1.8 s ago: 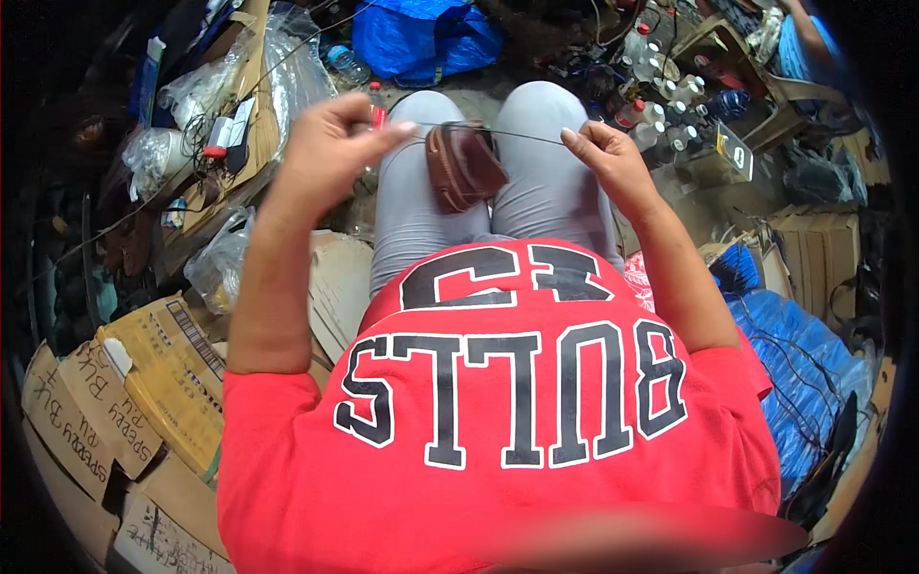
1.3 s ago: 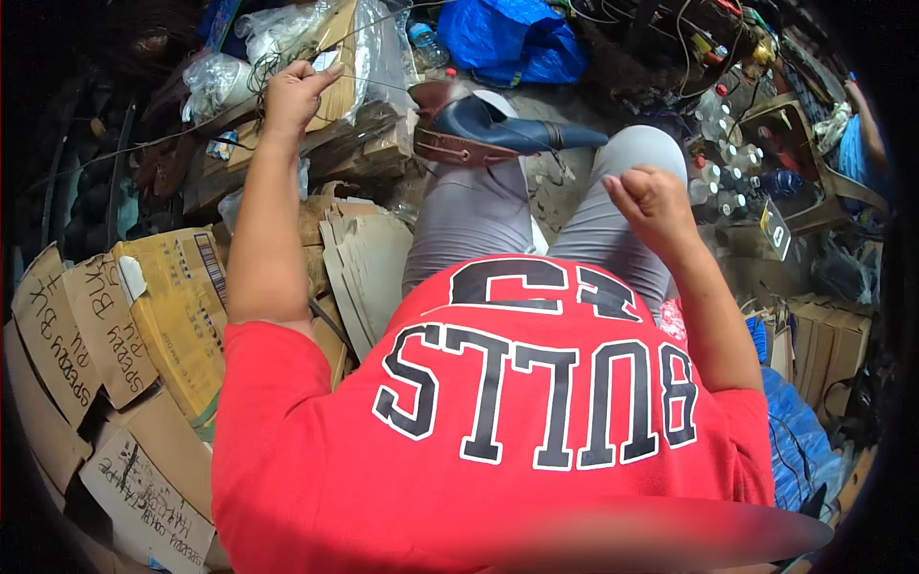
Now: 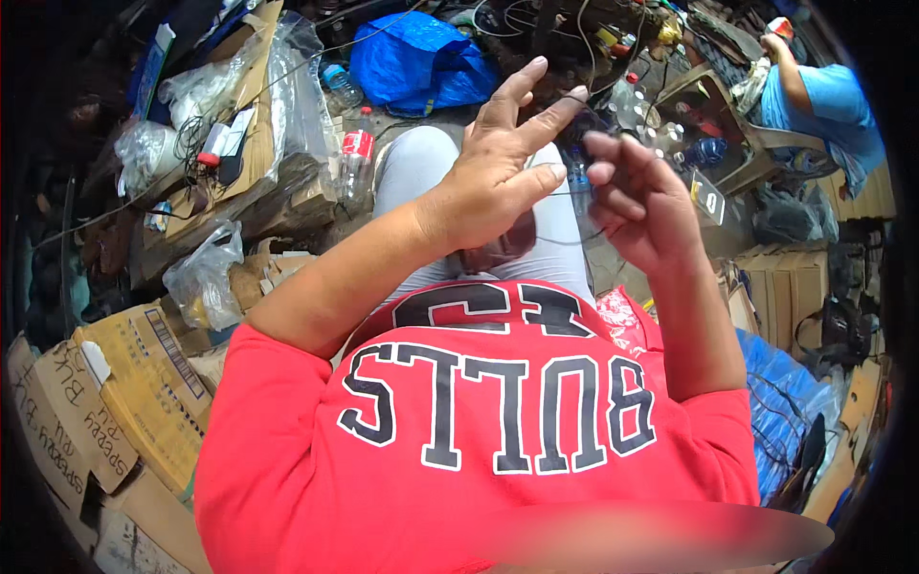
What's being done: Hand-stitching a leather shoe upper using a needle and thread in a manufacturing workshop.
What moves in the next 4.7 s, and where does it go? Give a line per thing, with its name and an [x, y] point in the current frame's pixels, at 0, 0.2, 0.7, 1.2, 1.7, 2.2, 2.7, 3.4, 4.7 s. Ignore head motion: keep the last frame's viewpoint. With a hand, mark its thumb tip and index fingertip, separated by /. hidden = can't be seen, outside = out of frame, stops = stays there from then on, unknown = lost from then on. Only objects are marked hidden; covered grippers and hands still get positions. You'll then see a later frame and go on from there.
brown and navy leather shoe upper: [503, 241] [503, 241] [439, 199] [410, 171] [415, 243] [415, 243] [443, 223] [441, 193] [393, 218]
dark stitching thread: [589, 122] [590, 171] [339, 113] [296, 116] [555, 174] [563, 125] [422, 256] hidden hidden
left hand: [555, 165]/[583, 120] [572, 178]/[591, 163] [269, 35]/[223, 62] [235, 89]/[198, 114] [275, 116]/[240, 88] [419, 100]/[425, 96] [419, 249]/[427, 244] [427, 226]/[423, 217] [178, 141]/[175, 128]
right hand: [626, 141]/[587, 143] [623, 160]/[587, 186] [537, 205]/[564, 234] [550, 238]/[580, 250] [564, 189]/[523, 126] [679, 48]/[627, 42] [621, 34]/[610, 21] [624, 102]/[622, 104] [632, 95]/[640, 103]

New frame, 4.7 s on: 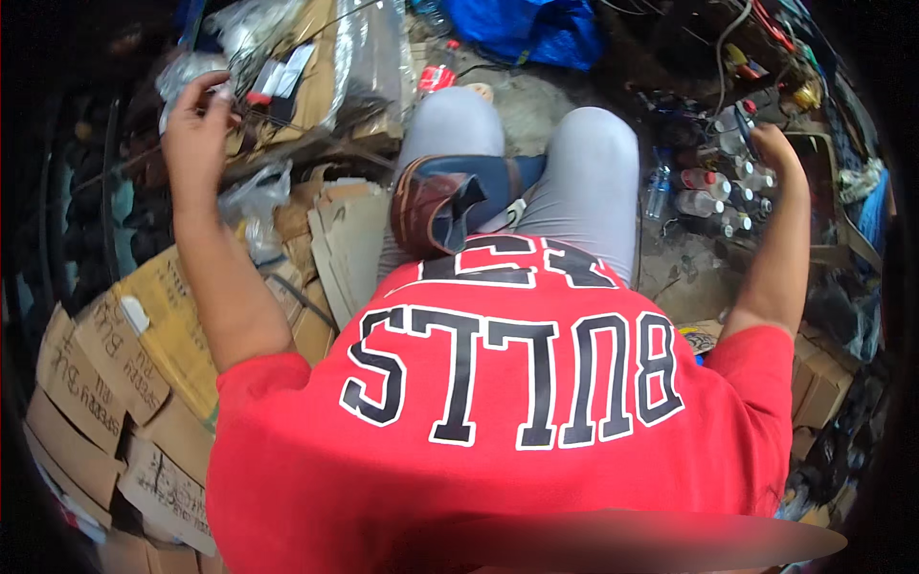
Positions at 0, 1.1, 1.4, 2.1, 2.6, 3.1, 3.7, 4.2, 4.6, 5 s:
brown and navy leather shoe upper: [457, 198] [449, 208] [448, 216] [451, 228] [451, 218] [490, 184] stops
blue-handled scissors: [747, 132] [614, 222] [522, 201] [500, 200] [492, 200] [687, 197] [623, 254] hidden hidden hidden
dark stitching thread: hidden [408, 184] [411, 184] [419, 183] [425, 183] [429, 93] [433, 16] [666, 58] [667, 47] [572, 102]
left hand: [224, 92]/[221, 75] [410, 188]/[409, 173] [417, 185]/[418, 173] [437, 188]/[432, 184] [436, 171]/[433, 162] [144, 38]/[163, 17] [409, 9]/[411, 6] [646, 40]/[651, 52] [639, 56]/[634, 40] [581, 57]/[601, 50]
right hand: [746, 128]/[750, 140] [643, 303]/[655, 216] [580, 258]/[566, 180] [560, 249]/[547, 193] [547, 250]/[541, 195] [675, 223]/[686, 213] [619, 265]/[623, 267] [666, 102]/[663, 72] [667, 59]/[654, 51] [593, 76]/[577, 66]

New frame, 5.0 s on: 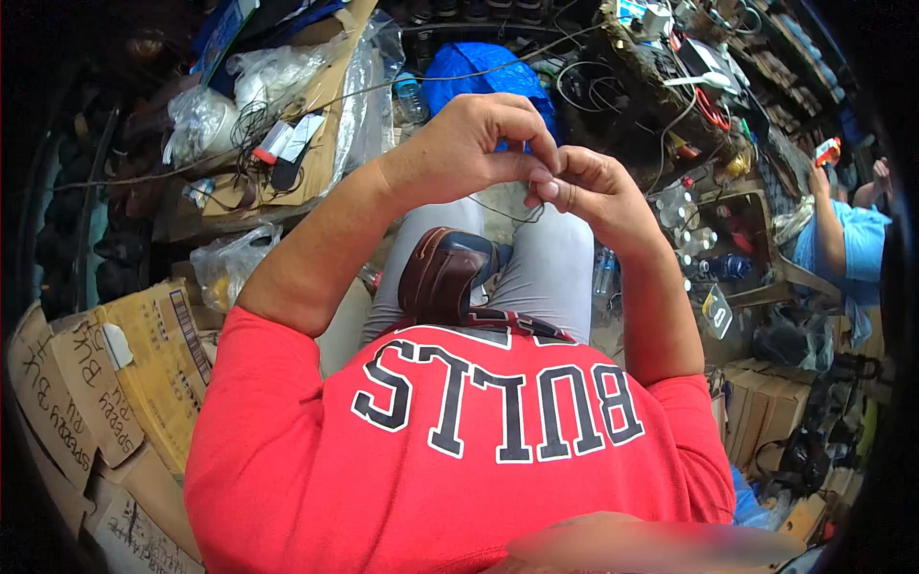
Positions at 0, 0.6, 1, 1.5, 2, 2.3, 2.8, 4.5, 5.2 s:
brown and navy leather shoe upper: [448, 273] [448, 273] [448, 273] [448, 273] [448, 273] [448, 273] [448, 273] [461, 278] [435, 224]
dark stitching thread: [528, 208] [515, 142] [517, 135] [512, 188] [513, 172] [507, 164] [505, 170] hidden hidden
left hand: [539, 170]/[555, 164] [511, 144]/[495, 143] [506, 138]/[513, 130] [499, 159]/[505, 155] [506, 169]/[510, 157] [491, 157]/[499, 150] [490, 166]/[495, 152] unknown
right hand: [546, 186]/[534, 176] [517, 154]/[515, 133] [523, 144]/[515, 134] [522, 166]/[516, 161] [536, 165]/[521, 162] [521, 167]/[515, 162] [523, 170]/[510, 166] [469, 288]/[451, 225] [457, 246]/[410, 222]

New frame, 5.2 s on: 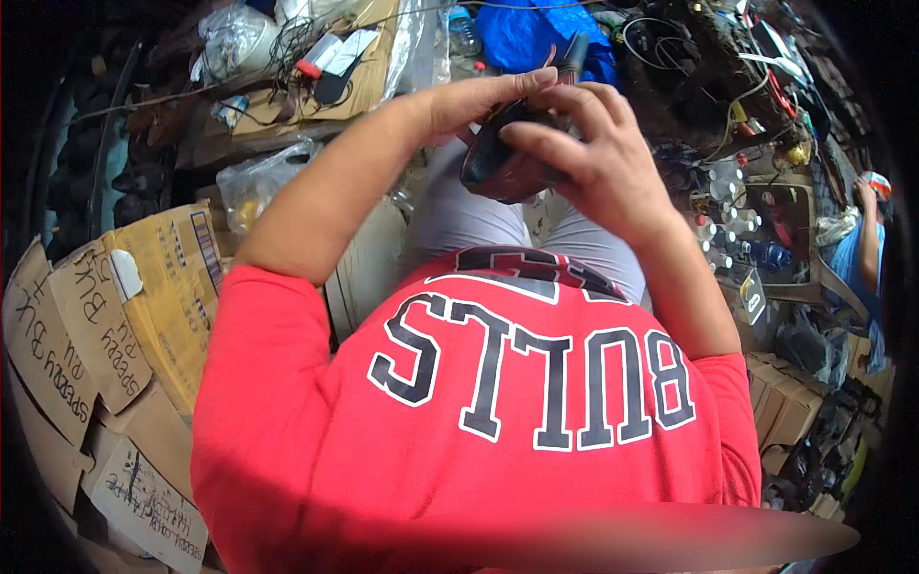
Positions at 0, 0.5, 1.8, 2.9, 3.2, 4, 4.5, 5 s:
brown and navy leather shoe upper: [514, 148] [511, 117] hidden hidden hidden hidden hidden hidden
brown and navy leather shoe upper: hidden hidden [610, 227] [586, 209] [590, 215] [595, 212] [601, 218] [593, 226]
dark stitching thread: hidden hidden hidden [631, 220] [631, 220] [631, 216] [620, 208] [608, 201]
left hand: [538, 82]/[540, 100] [480, 84]/[535, 107] [593, 225]/[585, 176] [598, 169]/[589, 149] [601, 165]/[588, 161] [615, 163]/[622, 129] unknown
right hand: [555, 166]/[518, 131] [625, 138]/[640, 86] [845, 396]/[834, 402] [646, 212]/[657, 174] [647, 213]/[657, 176] [626, 201]/[625, 208] [611, 208]/[620, 221] [607, 192]/[619, 198]

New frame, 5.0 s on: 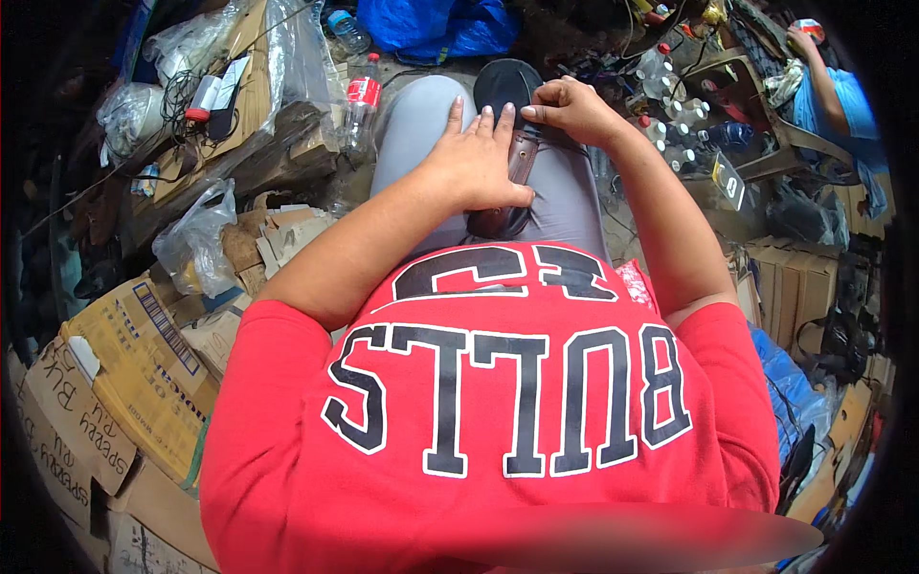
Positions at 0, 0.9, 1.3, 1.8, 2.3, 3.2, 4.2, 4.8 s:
brown and navy leather shoe upper: [510, 146] [504, 170] [504, 170] [504, 170] [504, 170] [504, 170] [504, 170] [495, 165]
dark stitching thread: [528, 125] [591, 144] [582, 156] [562, 182] [543, 178] [547, 151] [532, 142] [437, 163]
metal sewing needle: hidden hidden hidden hidden hidden hidden [560, 146] [537, 140]
left hand: [525, 191]/[506, 103] [572, 126]/[558, 125] unknown
right hand: [523, 116]/[541, 119] [641, 171]/[646, 166] unknown

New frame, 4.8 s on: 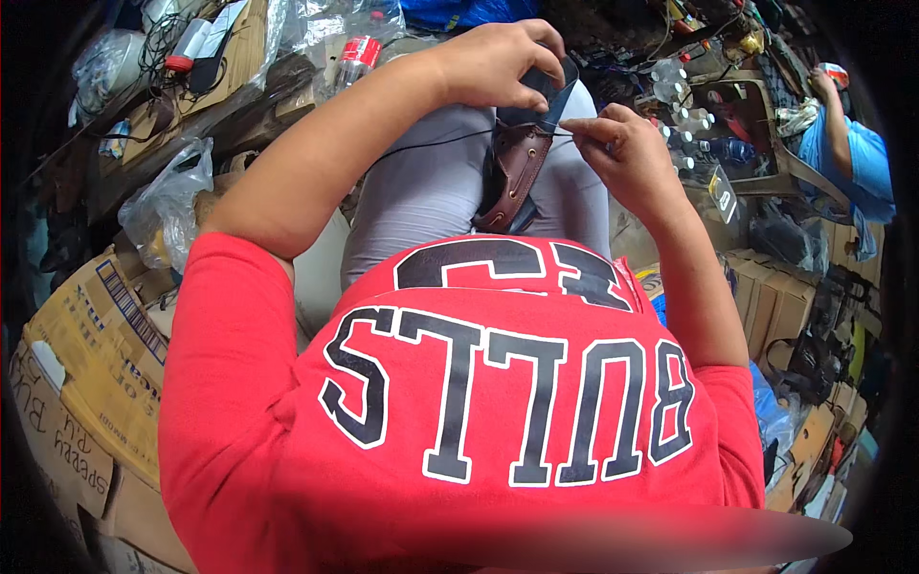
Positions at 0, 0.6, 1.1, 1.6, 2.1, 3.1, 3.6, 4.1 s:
brown and navy leather shoe upper: [523, 155] [523, 150] [528, 149] [537, 141] [537, 135] [539, 128] [536, 146] [541, 134]
dark stitching thread: [452, 141] [454, 141] [458, 141] [461, 142] [401, 148] [404, 141] [423, 144] [441, 146]
metal sewing needle: hidden hidden hidden hidden hidden [529, 146] [541, 126] [551, 108]
left hand: [541, 100]/[552, 81] [536, 110]/[560, 116] [546, 108]/[569, 117] [547, 99]/[558, 81] [526, 157]/[516, 132] [509, 160]/[520, 152] [550, 123]/[565, 100] [539, 125]/[547, 119]
right hand: [584, 140]/[570, 126] [582, 144]/[572, 131] [593, 140]/[581, 128] [590, 154]/[572, 136] [582, 153]/[562, 136] [573, 161]/[562, 145] [578, 161]/[568, 143] [585, 168]/[571, 148]

